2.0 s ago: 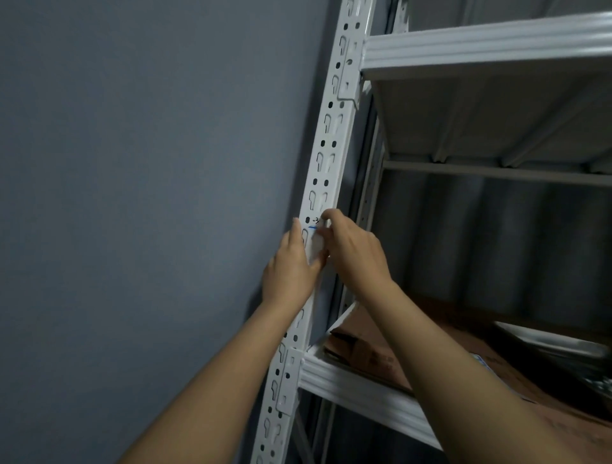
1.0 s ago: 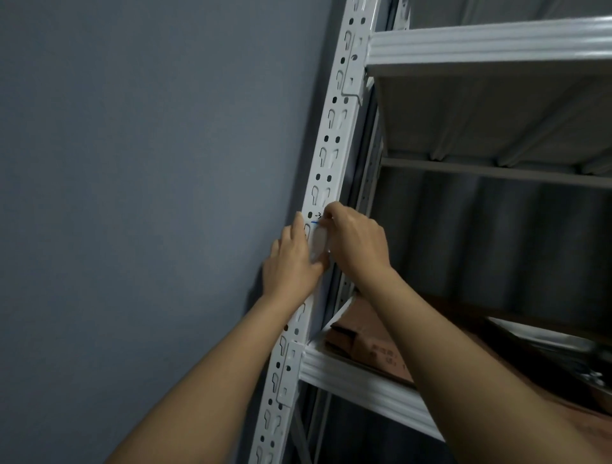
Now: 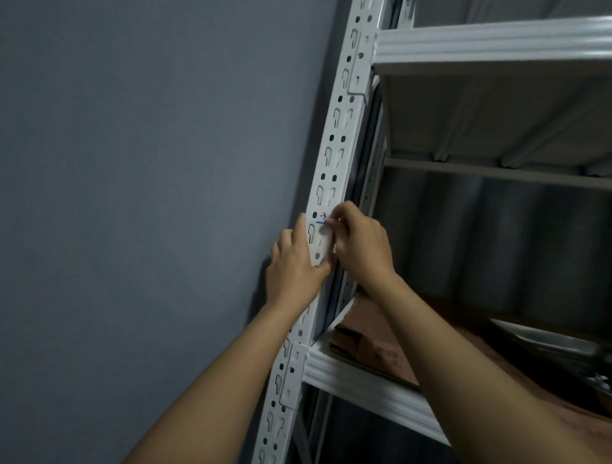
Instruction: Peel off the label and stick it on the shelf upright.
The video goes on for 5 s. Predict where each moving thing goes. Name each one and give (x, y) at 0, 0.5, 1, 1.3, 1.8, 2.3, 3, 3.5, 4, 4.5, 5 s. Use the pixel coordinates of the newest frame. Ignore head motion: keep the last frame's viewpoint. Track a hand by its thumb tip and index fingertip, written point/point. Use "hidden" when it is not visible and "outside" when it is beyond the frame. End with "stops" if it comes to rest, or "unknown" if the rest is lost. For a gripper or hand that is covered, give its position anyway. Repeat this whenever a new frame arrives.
right hand: (328, 217)/(332, 218) (331, 214)/(320, 206) (332, 215)/(330, 199) (334, 215)/(348, 189) (336, 225)/(337, 218) (330, 216)/(333, 218) (328, 215)/(332, 218) (334, 232)/(340, 232) (340, 238)/(354, 238) (340, 216)/(336, 217) (329, 207)/(343, 208)

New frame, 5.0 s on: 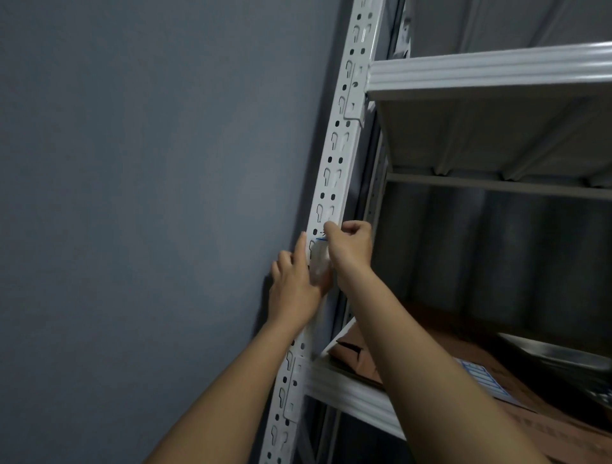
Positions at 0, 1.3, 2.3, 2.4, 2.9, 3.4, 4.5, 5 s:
left hand: (329, 268)/(299, 226) (330, 269)/(298, 225) (328, 273)/(301, 227) (327, 272)/(299, 227) (328, 266)/(299, 227) (326, 239)/(324, 223) (318, 248)/(312, 216) (319, 246)/(311, 215)
right hand: (329, 224)/(342, 224) (332, 235)/(332, 228) (325, 221)/(323, 219) (331, 227)/(327, 224) (339, 233)/(346, 219) (332, 238)/(344, 217) (326, 226)/(344, 220) (330, 248)/(355, 223)

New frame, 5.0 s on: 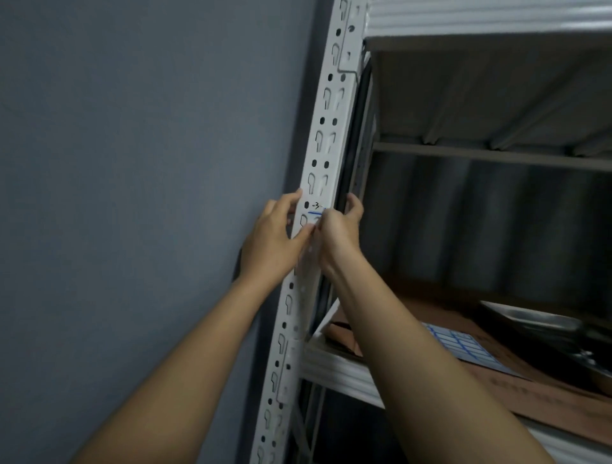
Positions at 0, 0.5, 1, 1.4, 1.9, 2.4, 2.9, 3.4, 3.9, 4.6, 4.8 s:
left hand: (312, 221)/(301, 186) (312, 219)/(300, 185) (311, 219)/(300, 186) (311, 218)/(299, 185) (310, 217)/(299, 186) (312, 216)/(299, 195) (309, 222)/(299, 196) (311, 221)/(300, 195) (309, 212)/(303, 185) (311, 202)/(311, 197) (315, 204)/(317, 200)
right hand: (323, 223)/(349, 194) (327, 203)/(348, 190) (326, 201)/(354, 186) (322, 210)/(324, 205) (327, 225)/(328, 215) (326, 198)/(346, 189) (325, 197)/(342, 187) (326, 215)/(343, 195) stops

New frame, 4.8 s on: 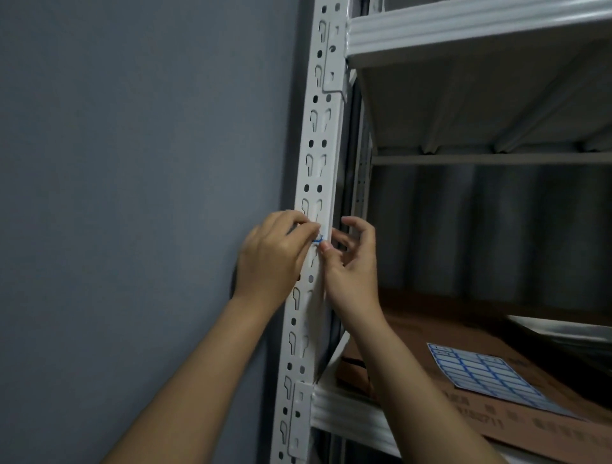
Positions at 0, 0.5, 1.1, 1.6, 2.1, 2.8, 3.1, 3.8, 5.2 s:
left hand: (311, 231)/(313, 227) (309, 236)/(303, 243) (296, 236)/(308, 230) (304, 242)/(318, 236) (302, 239)/(309, 228) (310, 221)/(304, 228) (306, 236)/(300, 237) (312, 234)/(306, 229) (308, 240)/(310, 231)
right hand: (321, 242)/(338, 217) (322, 243)/(343, 221) (326, 245)/(330, 226) (319, 243)/(314, 235) (344, 236)/(341, 224) (325, 237)/(341, 215) (325, 239)/(344, 214) (318, 248)/(333, 222) (315, 250)/(331, 223)

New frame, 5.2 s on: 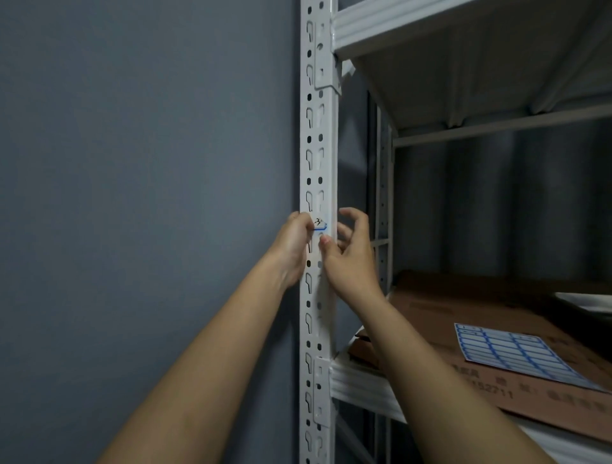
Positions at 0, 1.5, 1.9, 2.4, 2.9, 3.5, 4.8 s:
left hand: (314, 229)/(321, 221) (311, 231)/(308, 222) (311, 230)/(308, 224) (316, 225)/(315, 221) (314, 230)/(315, 225) (313, 231)/(312, 226) (313, 217)/(306, 218)

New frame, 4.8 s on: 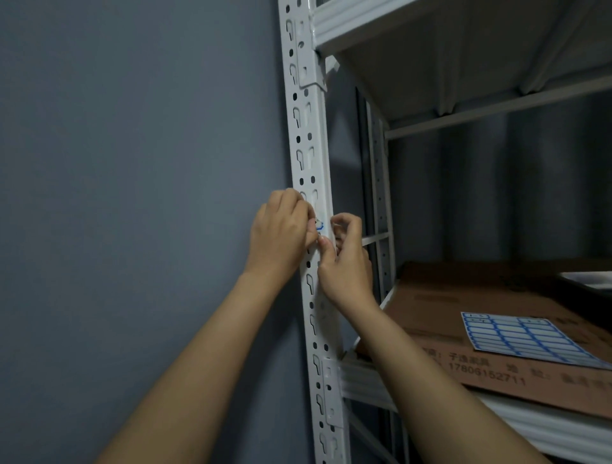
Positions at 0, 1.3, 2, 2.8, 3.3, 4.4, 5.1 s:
small thin label strip: (318, 224) (303, 213) (307, 235) (403, 245) outside outside outside
left hand: (309, 217)/(302, 218) (301, 214)/(297, 219) (301, 238)/(309, 231) (390, 242)/(395, 236) (605, 245)/outside outside outside
right hand: (323, 237)/(330, 219) (322, 236)/(331, 222) (310, 237)/(310, 232) (420, 249)/(423, 248) outside outside outside

